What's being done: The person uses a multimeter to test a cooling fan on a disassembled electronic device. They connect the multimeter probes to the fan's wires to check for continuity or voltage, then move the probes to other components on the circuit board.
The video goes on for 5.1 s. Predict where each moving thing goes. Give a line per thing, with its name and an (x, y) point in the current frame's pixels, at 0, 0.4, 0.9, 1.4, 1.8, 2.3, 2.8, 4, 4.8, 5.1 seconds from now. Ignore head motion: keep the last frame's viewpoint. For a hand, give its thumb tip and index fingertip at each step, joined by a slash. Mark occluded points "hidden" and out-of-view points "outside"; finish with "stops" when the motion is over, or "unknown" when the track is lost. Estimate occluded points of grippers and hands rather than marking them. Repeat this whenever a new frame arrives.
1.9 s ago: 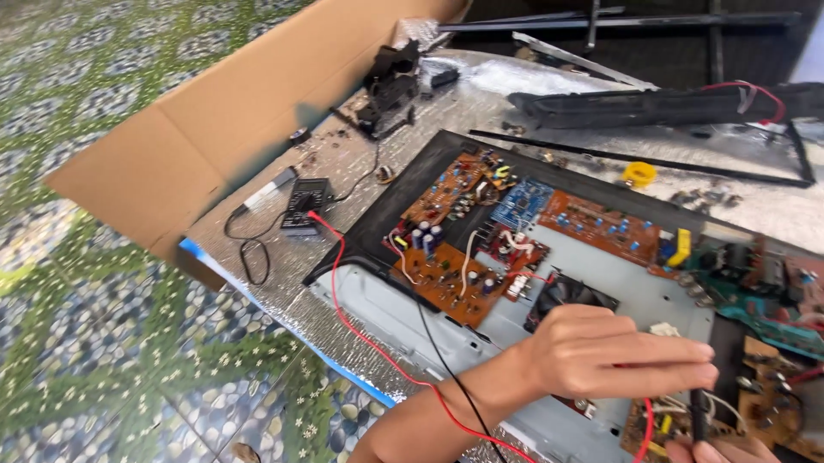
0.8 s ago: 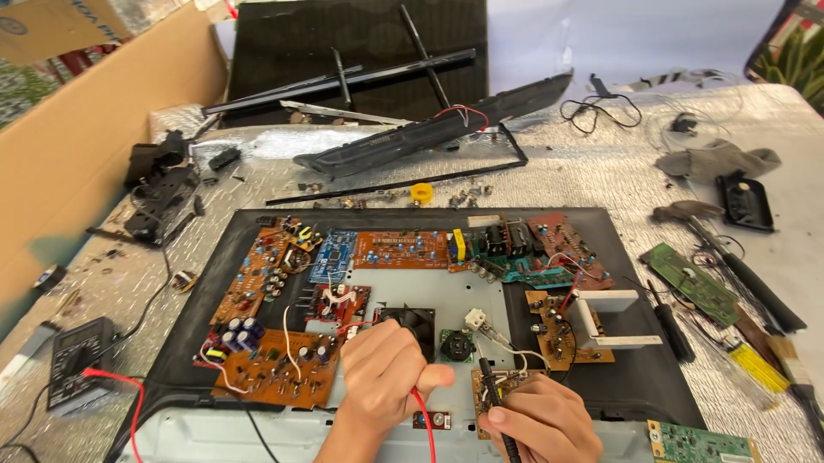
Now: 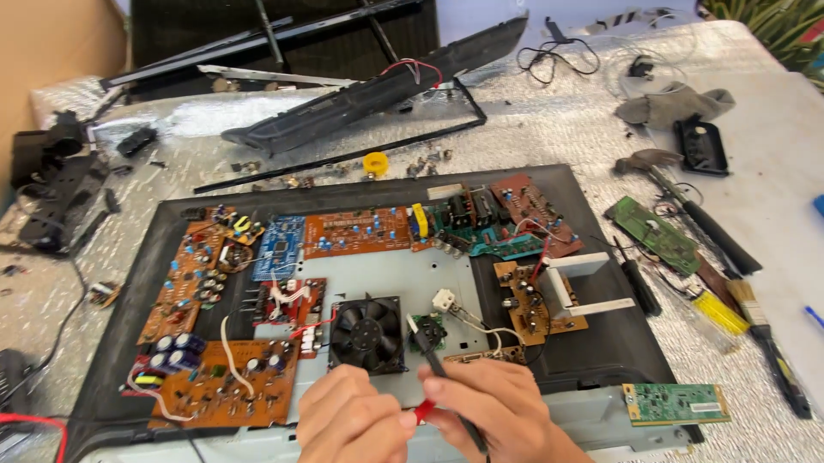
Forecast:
red multimeter probe: (421, 412) (441, 401) (445, 405) (437, 399) (444, 397) (440, 406) (439, 408) (438, 414) (431, 418) (428, 419)
black multimeter probe: (447, 386) (489, 368) (516, 363) (514, 364) (522, 368) (513, 363) (511, 365) (510, 362) (509, 368) (508, 369)
left hand: (400, 433)/(411, 416) (448, 422)/(436, 388) (401, 411)/(404, 388) (397, 408)/(399, 389) (428, 408)/(422, 380) (445, 392)/(448, 378) (437, 410)/(446, 381) (455, 395)/(458, 382) (448, 408)/(453, 396) (441, 414)/(450, 397)
right hand: (436, 410)/(431, 385) (472, 373)/(472, 363) (501, 370)/(496, 368) (496, 364)/(494, 354) (506, 364)/(495, 358) (496, 369)/(497, 366) (495, 368)/(491, 364) (499, 369)/(491, 370) (492, 376)/(493, 379) (492, 377)/(493, 380)

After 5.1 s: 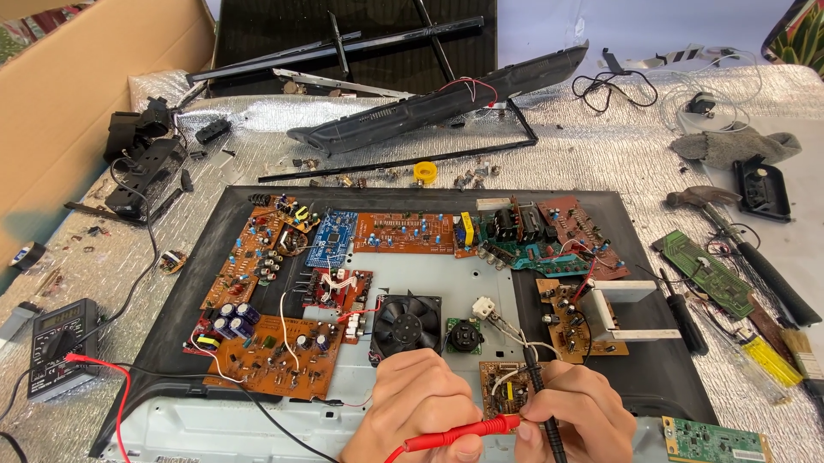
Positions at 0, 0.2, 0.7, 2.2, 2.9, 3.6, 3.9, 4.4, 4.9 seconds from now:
red multimeter probe: (461, 433) (460, 434) (455, 433) (455, 433) (484, 434) (457, 434) (451, 432) stops
left hand: (476, 429)/(482, 415) (470, 432)/(482, 418) (469, 424)/(476, 417) (467, 424)/(478, 409) (512, 428)/(490, 422) (459, 423)/(469, 413) (462, 406)/(468, 414) (473, 416)/(464, 414) (464, 416)/(472, 413)

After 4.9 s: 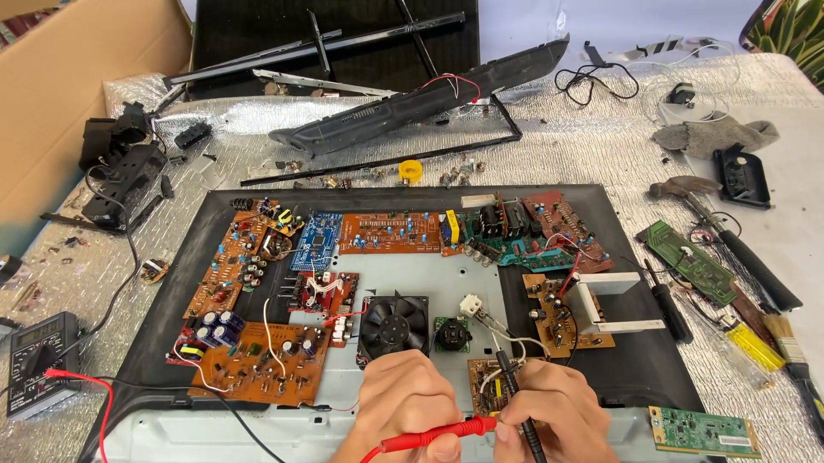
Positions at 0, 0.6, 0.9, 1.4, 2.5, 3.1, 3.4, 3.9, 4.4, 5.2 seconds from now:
red multimeter probe: (438, 435) (433, 437) (429, 438) (450, 432) (442, 436) (480, 422) (487, 415) (481, 422) (465, 384) (443, 333)
black multimeter probe: (518, 401) (515, 388) (518, 393) (506, 394) (510, 394) (503, 381) (502, 375) (504, 379) (521, 372) (550, 360)
left hand: (450, 421)/(460, 415) (454, 408)/(455, 423) (441, 426)/(454, 411) (458, 414)/(457, 412) (492, 426)/(461, 417) (467, 409)/(466, 412) (465, 403)/(466, 411) (472, 407)/(463, 414) (459, 402)/(468, 391) (454, 330)/(453, 329)
right hand: (505, 403)/(507, 420) (499, 411)/(500, 402) (506, 403)/(502, 407) (487, 410)/(484, 412) (489, 421)/(491, 412) (511, 418)/(487, 406) (518, 409)/(491, 408) (507, 407)/(497, 418) (496, 389)/(497, 405) (531, 351)/(520, 324)

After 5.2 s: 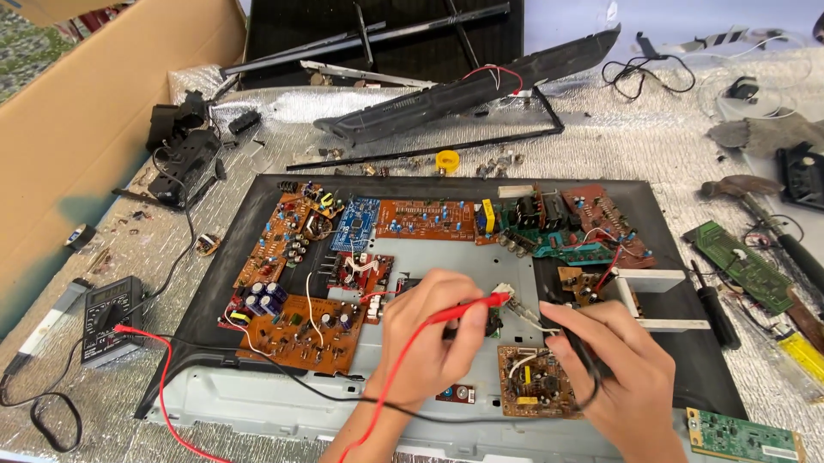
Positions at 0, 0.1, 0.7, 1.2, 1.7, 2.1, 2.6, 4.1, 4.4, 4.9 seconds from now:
red multimeter probe: (466, 307) (479, 300) (473, 300) (472, 299) (471, 299) (457, 296) (476, 319) (432, 341) (456, 345) (457, 349)
black multimeter probe: (577, 346) (565, 334) (526, 344) (525, 343) (525, 343) (551, 328) (542, 334) (556, 346) (552, 344) (547, 351)
left hand: (477, 305)/(477, 305) (491, 297)/(487, 296) (485, 294)/(475, 311) (483, 294)/(469, 312) (483, 294)/(467, 312) (467, 287)/(478, 277) (496, 299)/(497, 291) (463, 289)/(473, 266) (496, 305)/(509, 289) (494, 307)/(512, 292)
right hand: (557, 336)/(547, 308) (550, 335)/(538, 306) (525, 355)/(521, 338) (527, 354)/(518, 336) (528, 353)/(519, 339) (567, 346)/(560, 330) (566, 347)/(552, 335) (563, 360)/(555, 341) (554, 370)/(546, 348) (552, 369)/(550, 348)

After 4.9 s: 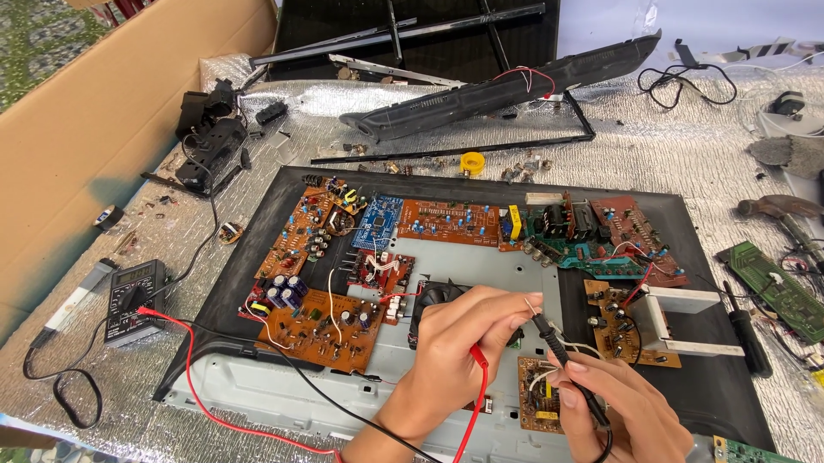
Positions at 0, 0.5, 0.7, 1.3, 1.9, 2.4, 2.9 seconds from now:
red multimeter probe: (476, 354) (470, 351) (471, 351) (468, 352) (456, 327) (417, 302) (381, 297)
black multimeter probe: (566, 363) (569, 366) (566, 365) (561, 367) (552, 374) (545, 372) (542, 369)
left hand: (518, 313)/(536, 299) (509, 308)/(528, 292) (510, 311)/(530, 295) (507, 310)/(525, 295) (515, 324)/(523, 327) (448, 271)/(454, 303) (418, 259)/(339, 216)
right hand: (571, 381)/(570, 359) (574, 382)/(569, 365) (572, 382)/(566, 363) (570, 386)/(563, 368) (563, 400)/(556, 382) stops

